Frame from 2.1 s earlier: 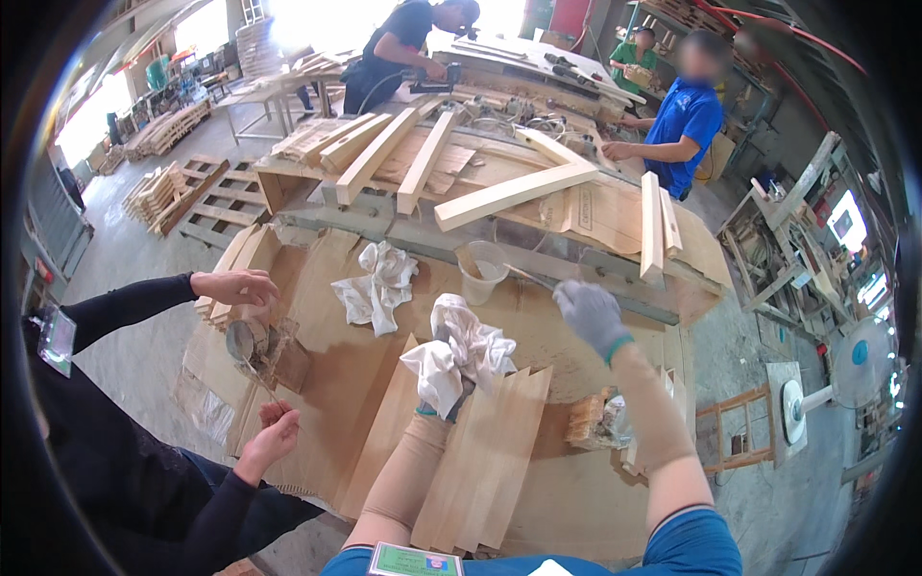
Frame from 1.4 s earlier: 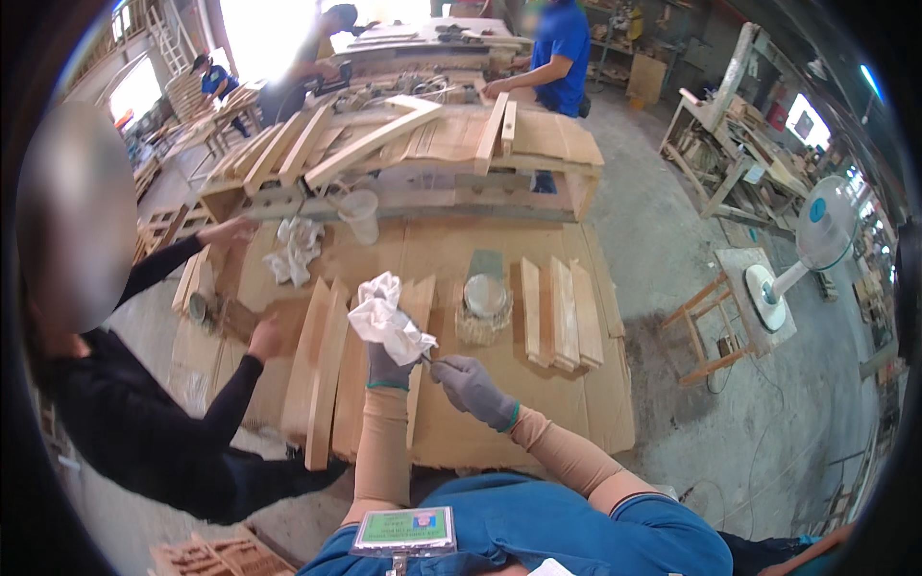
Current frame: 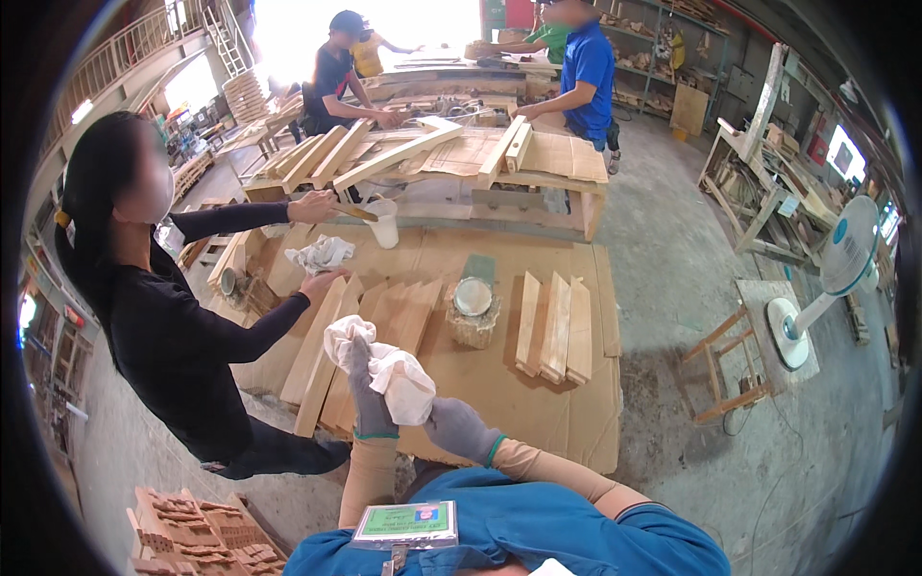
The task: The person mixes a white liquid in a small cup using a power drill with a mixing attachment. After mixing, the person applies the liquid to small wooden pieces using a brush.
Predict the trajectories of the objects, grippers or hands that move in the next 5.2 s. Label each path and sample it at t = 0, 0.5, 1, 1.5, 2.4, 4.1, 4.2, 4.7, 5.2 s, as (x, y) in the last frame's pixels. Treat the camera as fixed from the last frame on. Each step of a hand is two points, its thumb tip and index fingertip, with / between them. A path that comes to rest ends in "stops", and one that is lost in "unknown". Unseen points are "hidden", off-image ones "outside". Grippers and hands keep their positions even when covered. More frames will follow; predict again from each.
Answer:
white cloth rag: (383, 369) (346, 388) (365, 401) (484, 380) (456, 370) stops
thin wooden glue brush: hidden hidden (486, 401) (575, 430) (575, 420) (410, 326) (411, 333) (387, 302) (385, 415)
glue cup with flat green handle: (473, 295) (473, 295) (473, 295) (473, 295) (473, 295) (351, 300) (352, 302) (367, 327) (374, 352)
left hand: (356, 341)/(370, 336) (319, 361)/(334, 370) (341, 382)/(347, 367) (439, 355)/(433, 346) (477, 382)/(478, 366) (317, 286)/(325, 281) (316, 290)/(324, 284) (339, 310)/(352, 305) (350, 312)/(365, 317)
right hand: (421, 413)/(424, 412) (398, 425)/(393, 442) (501, 411)/(485, 409) (575, 418)/(564, 413) (586, 410)/(572, 411) (393, 322)/(400, 318) (393, 330)/(400, 327) (367, 305)/(367, 301) (384, 412)/(384, 406)

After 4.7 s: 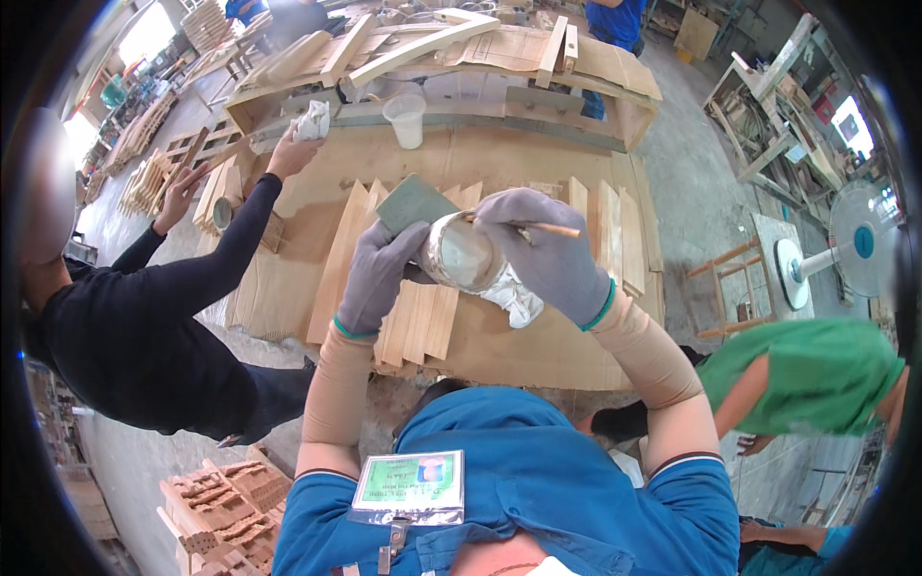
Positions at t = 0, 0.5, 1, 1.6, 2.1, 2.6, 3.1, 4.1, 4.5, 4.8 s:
thin wooden glue brush: (521, 223) (533, 369) (577, 279) (576, 291) (524, 328) (636, 310) (697, 321) (645, 279) (628, 304) hidden
glue cup with flat green handle: (460, 251) (472, 283) (491, 261) (480, 247) (461, 265) (512, 214) (535, 210) (537, 201) stops
pair of short drilled wooden pieces: (605, 230) (605, 230) (605, 230) (605, 230) (605, 230) (605, 230) (605, 230) (602, 235) (596, 268) (598, 265)
left hand: (427, 232)/(438, 223) (448, 235)/(458, 239) (457, 231)/(467, 227) (438, 238)/(445, 233) (425, 234)/(434, 228) (490, 181)/(493, 179) (522, 179)/(516, 181) (591, 278)/(574, 242) (586, 307)/(578, 288) (599, 301)/(584, 278)
right hand: (488, 227)/(492, 222) (528, 365)/(532, 358) (555, 272)/(558, 268) (559, 283)/(570, 287) (519, 329)/(521, 327) (620, 312)/(620, 311) (685, 313)/(687, 293) (605, 283)/(617, 277) (594, 315)/(604, 307) (600, 297)/(603, 294)

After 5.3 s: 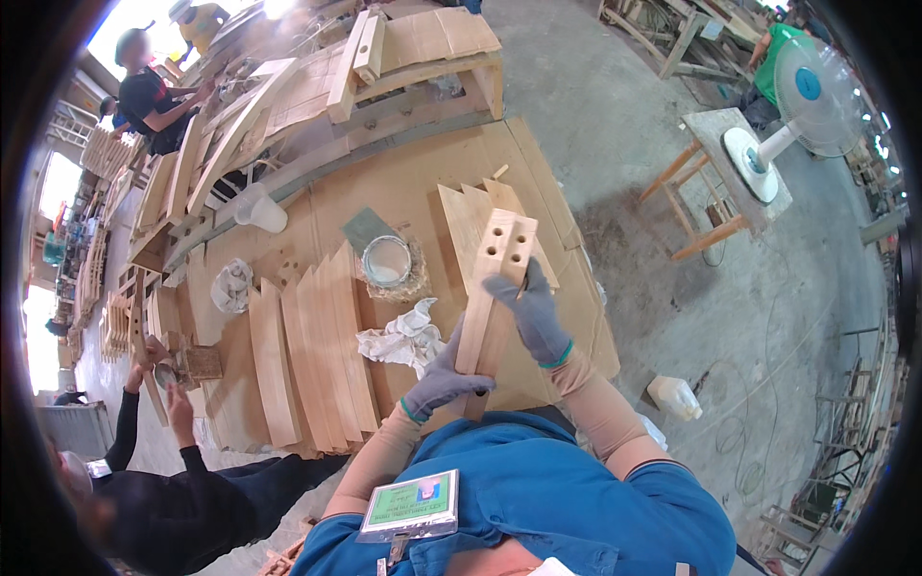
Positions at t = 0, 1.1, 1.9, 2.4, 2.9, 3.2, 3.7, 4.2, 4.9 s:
thin wooden glue brush: hidden (438, 250) (392, 256) (315, 314) (313, 312) (326, 292) (329, 276) (433, 248) (429, 263)
pair of short drilled wooden pieces: (491, 305) (285, 378) (320, 389) (344, 423) (347, 424) (346, 424) (346, 407) (311, 384) (317, 384)
left hand: (493, 384)/(471, 321) (317, 428)/(319, 392) (334, 440)/(329, 380) (353, 467)/(348, 389) (359, 470)/(347, 390) (355, 474)/(347, 390) (357, 457)/(346, 379) (329, 434)/(328, 390) (331, 434)/(330, 385)
right hand: (490, 281)/(505, 257) (423, 255)/(422, 253) (407, 235)/(404, 238) (291, 355)/(310, 346) (288, 342)/(311, 337) (306, 321)/(325, 320) (313, 313)/(325, 308) (414, 255)/(416, 255) (430, 254)/(430, 256)

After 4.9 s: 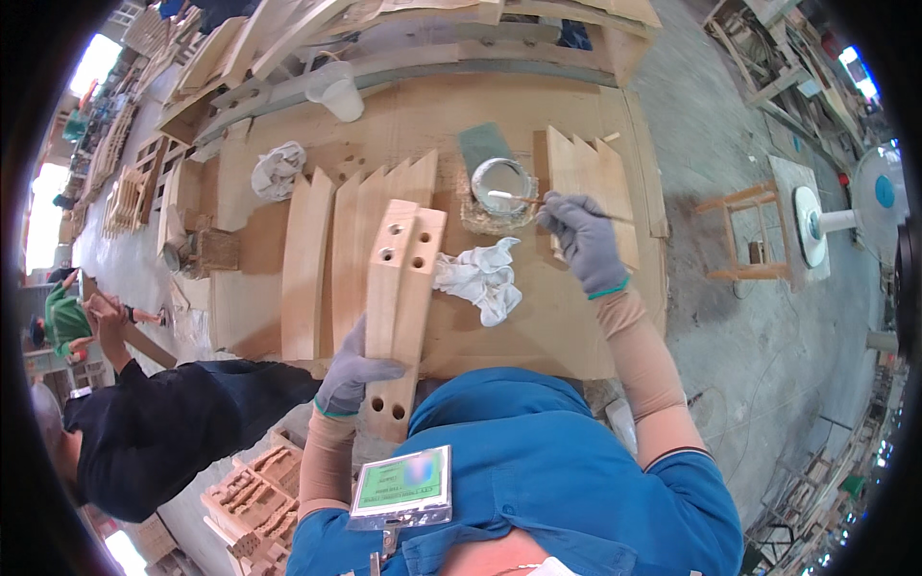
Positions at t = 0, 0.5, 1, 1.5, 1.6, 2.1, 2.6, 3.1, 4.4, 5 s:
thin wooden glue brush: (559, 206) (521, 214) (538, 206) (534, 214) (534, 202) (654, 234) hidden hidden (516, 268) (443, 247)
pair of short drilled wooden pieces: (399, 310) (425, 332) (427, 337) (428, 337) (429, 336) (433, 285) (627, 76) outside outside outside
long drilled wooden piece: (425, 184) (425, 184) (425, 184) (425, 184) (425, 184) (425, 184) (425, 184) (425, 184) (425, 184) (439, 242)
left hand: (398, 373)/(399, 310) (417, 400)/(422, 313) (421, 406)/(424, 316) (419, 411)/(424, 317) (420, 411)/(425, 315) (428, 361)/(428, 259) (610, 64)/(589, 39) (375, 129)/(376, 109) (397, 380)/(393, 388) (416, 373)/(422, 362)
right hand: (564, 197)/(562, 199) (464, 267)/(494, 251) (482, 254)/(513, 246) (491, 269)/(507, 256) (490, 259)/(506, 249) (618, 250)/(619, 234) (622, 124)/(647, 93) outside (503, 262)/(481, 237) (425, 273)/(436, 231)

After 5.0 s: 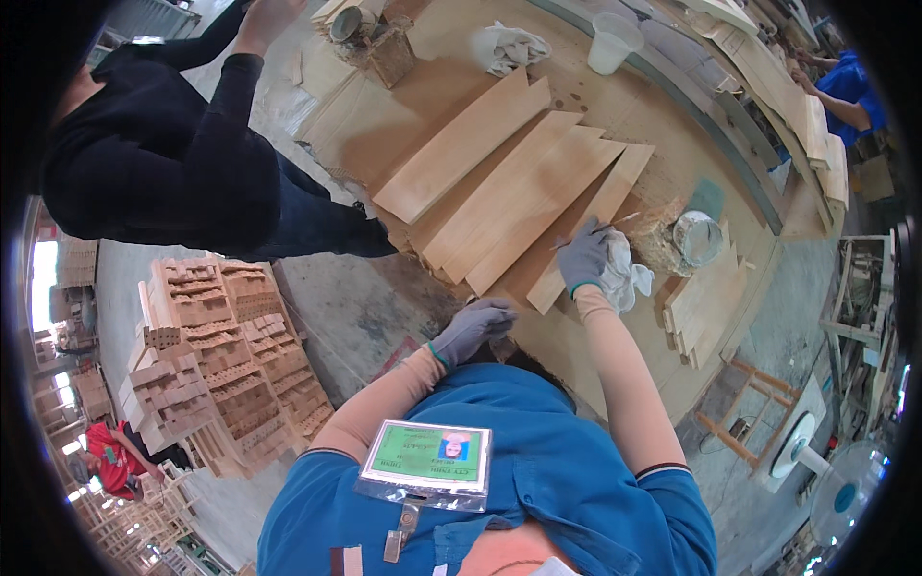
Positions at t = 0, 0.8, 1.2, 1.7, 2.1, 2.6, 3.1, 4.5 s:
thin wooden glue brush: (591, 230) (651, 294) (689, 340) (730, 282) (720, 273) (719, 282) (746, 297) (729, 340)
long drilled wooden piece: (591, 225) (604, 205) (602, 257) (616, 309) (615, 292) (625, 281) (667, 291) (679, 323)
left hand: (502, 313)/(510, 307) (604, 176)/(612, 188) (562, 245)/(563, 237) (556, 315)/(562, 286) (554, 305)/(559, 291) (566, 294)/(568, 282) (599, 302)/(601, 281) (605, 326)/(608, 293)
right hand: (559, 236)/(596, 214) (587, 254)/(624, 240) (685, 335)/(689, 324) (727, 274)/(725, 274) (710, 262)/(710, 264) (720, 276)/(721, 273) (755, 293)/(749, 297) (721, 335)/(734, 343)

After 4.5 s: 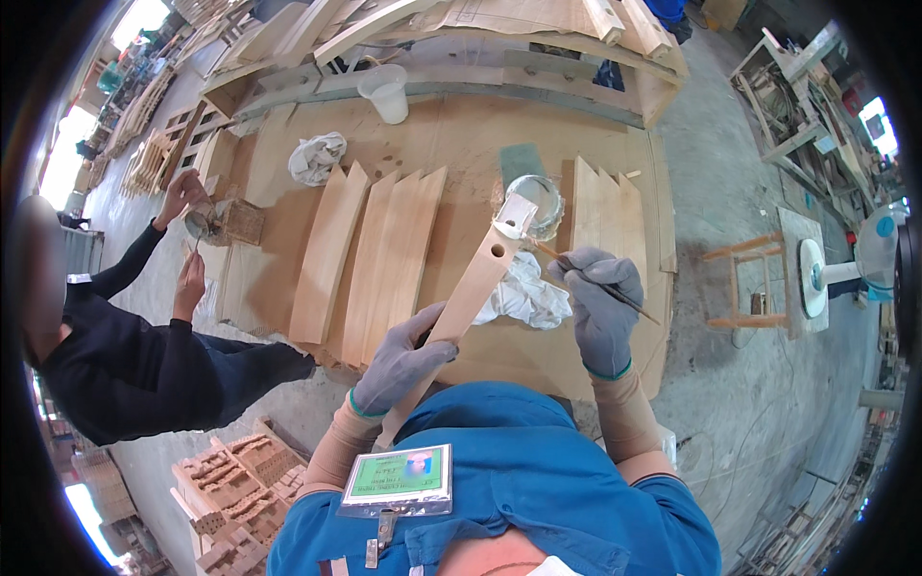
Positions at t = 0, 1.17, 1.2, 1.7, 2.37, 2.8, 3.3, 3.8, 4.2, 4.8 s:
thin wooden glue brush: (588, 278) (621, 169) (599, 178) (616, 174) (593, 301) (565, 298) (602, 262) (606, 255) (604, 280) (665, 156)
long drilled wooden piece: (455, 317) (460, 317) (462, 319) (466, 315) (450, 303) (454, 303) (454, 309) (453, 310) (449, 310) (468, 179)
left hand: (452, 345)/(459, 312) (448, 357)/(458, 318) (449, 359)/(458, 321) (450, 353)/(461, 321) (442, 344)/(453, 322) (443, 347)/(454, 328) (440, 359)/(454, 325) (438, 364)/(454, 320) (440, 360)/(453, 321) (477, 207)/(484, 197)
right hand: (577, 279)/(593, 277) (571, 181)/(591, 193) (558, 193)/(577, 201) (571, 187)/(589, 202) (557, 289)/(580, 294) (552, 291)/(580, 298) (582, 259)/(600, 263) (589, 263)/(605, 274) (580, 269)/(598, 283) (549, 307)/(564, 249)

